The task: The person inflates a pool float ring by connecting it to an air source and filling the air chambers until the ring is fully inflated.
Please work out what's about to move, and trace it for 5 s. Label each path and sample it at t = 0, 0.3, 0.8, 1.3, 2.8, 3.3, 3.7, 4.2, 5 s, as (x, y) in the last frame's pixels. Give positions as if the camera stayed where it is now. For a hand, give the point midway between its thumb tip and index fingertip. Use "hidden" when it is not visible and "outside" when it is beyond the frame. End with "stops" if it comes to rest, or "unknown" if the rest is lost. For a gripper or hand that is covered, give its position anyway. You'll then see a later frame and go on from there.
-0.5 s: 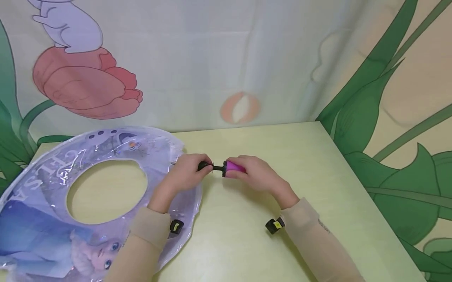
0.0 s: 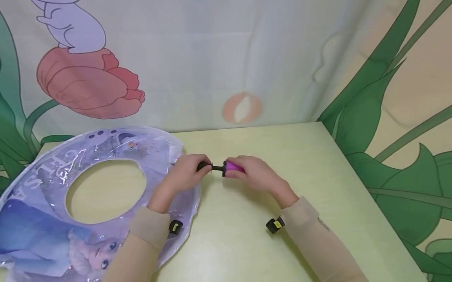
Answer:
magenta and black hand pump: (224, 168) (247, 171) (243, 170) (237, 169) (247, 171) (247, 172) (247, 173) (245, 170) (228, 168)
right hand: (222, 168) (240, 170) (238, 170) (234, 169) (239, 169) unknown

